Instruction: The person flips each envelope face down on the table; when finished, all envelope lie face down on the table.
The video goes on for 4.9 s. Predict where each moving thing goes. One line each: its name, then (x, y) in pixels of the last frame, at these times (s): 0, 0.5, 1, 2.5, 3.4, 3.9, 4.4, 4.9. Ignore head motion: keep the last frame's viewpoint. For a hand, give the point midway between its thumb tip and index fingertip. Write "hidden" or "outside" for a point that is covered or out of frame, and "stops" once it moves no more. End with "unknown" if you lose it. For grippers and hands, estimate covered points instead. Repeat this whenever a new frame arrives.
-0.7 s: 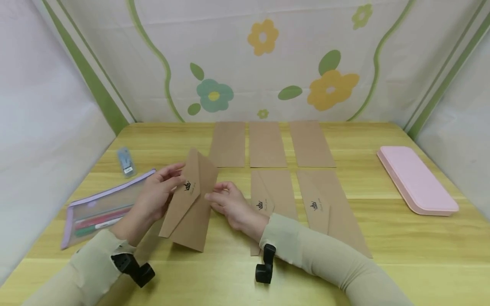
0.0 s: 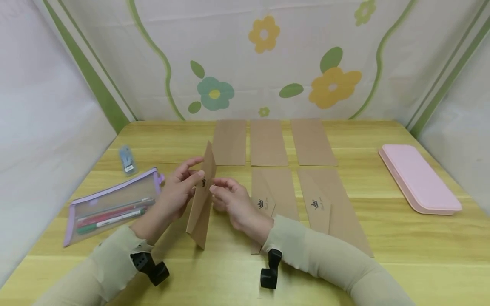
brown envelope with crown logo: (203, 195) (205, 194) (209, 195) (219, 194) (218, 206) stops
left hand: (202, 165) (206, 166) (210, 166) (196, 187) (197, 199) (197, 198) (200, 187) (229, 189)
right hand: (209, 184) (200, 187) (204, 188) (241, 189) (239, 199) (238, 201) (241, 195) (269, 194)

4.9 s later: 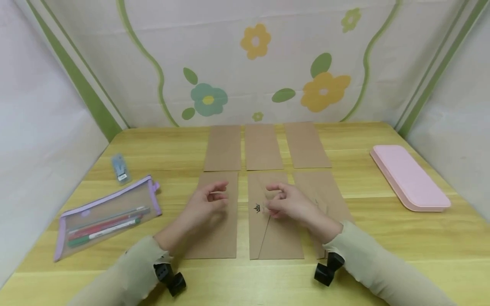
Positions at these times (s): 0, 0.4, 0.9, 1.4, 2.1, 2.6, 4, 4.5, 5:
brown envelope with crown logo: (273, 213) (273, 213) (273, 213) (273, 213) (260, 209) (244, 208) (248, 205) (252, 205) (253, 205)
left hand: (226, 194) (245, 196) (250, 195) (249, 192) (239, 189) (223, 189) (244, 170) (249, 170) (251, 174)
right hand: (266, 198) (289, 199) (291, 199) (292, 199) (277, 199) (259, 201) (251, 194) (251, 191) (248, 196)

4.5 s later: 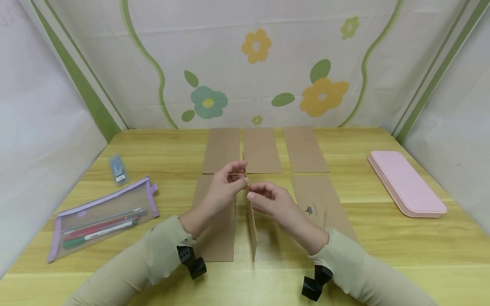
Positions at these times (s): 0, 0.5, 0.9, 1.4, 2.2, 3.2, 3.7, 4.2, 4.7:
brown envelope with crown logo: (250, 207) (251, 208) (255, 206) (267, 192) (265, 192) (266, 213) stops
left hand: (248, 172) (249, 176) (252, 179) (246, 180) (240, 182) (244, 198) stops
right hand: (249, 193) (246, 198) (255, 197) (284, 184) (289, 185) (284, 199) stops

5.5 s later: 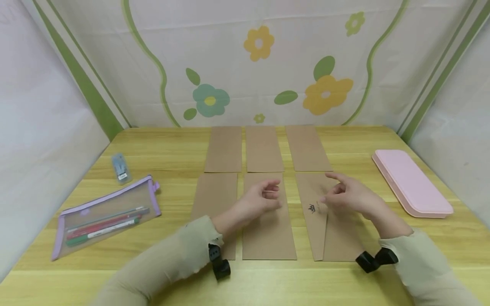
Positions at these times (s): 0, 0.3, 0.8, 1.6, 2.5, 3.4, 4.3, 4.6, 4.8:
brown envelope with crown logo: (329, 214) (329, 214) (329, 214) (328, 214) (308, 211) (301, 205) (306, 205) stops
left hand: (282, 194) (297, 195) (305, 196) (306, 195) (287, 189) (290, 178) (306, 174) stops
right hand: (325, 186) (337, 189) (339, 194) (340, 194) (319, 193) (306, 194) (307, 193) (309, 187) (308, 187)

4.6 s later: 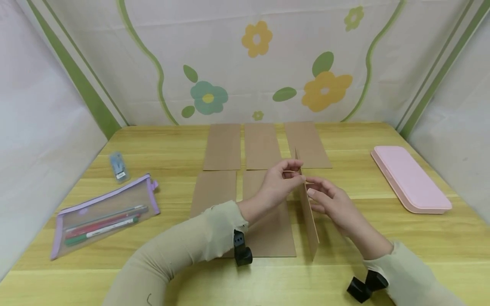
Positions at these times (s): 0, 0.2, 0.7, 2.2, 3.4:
brown envelope with crown logo: (307, 202) (307, 202) (309, 203) (322, 192) (322, 202)
left hand: (306, 172) (307, 172) (306, 169) (298, 186) (294, 186)
right hand: (308, 185) (307, 185) (306, 187) (341, 175) (340, 189)

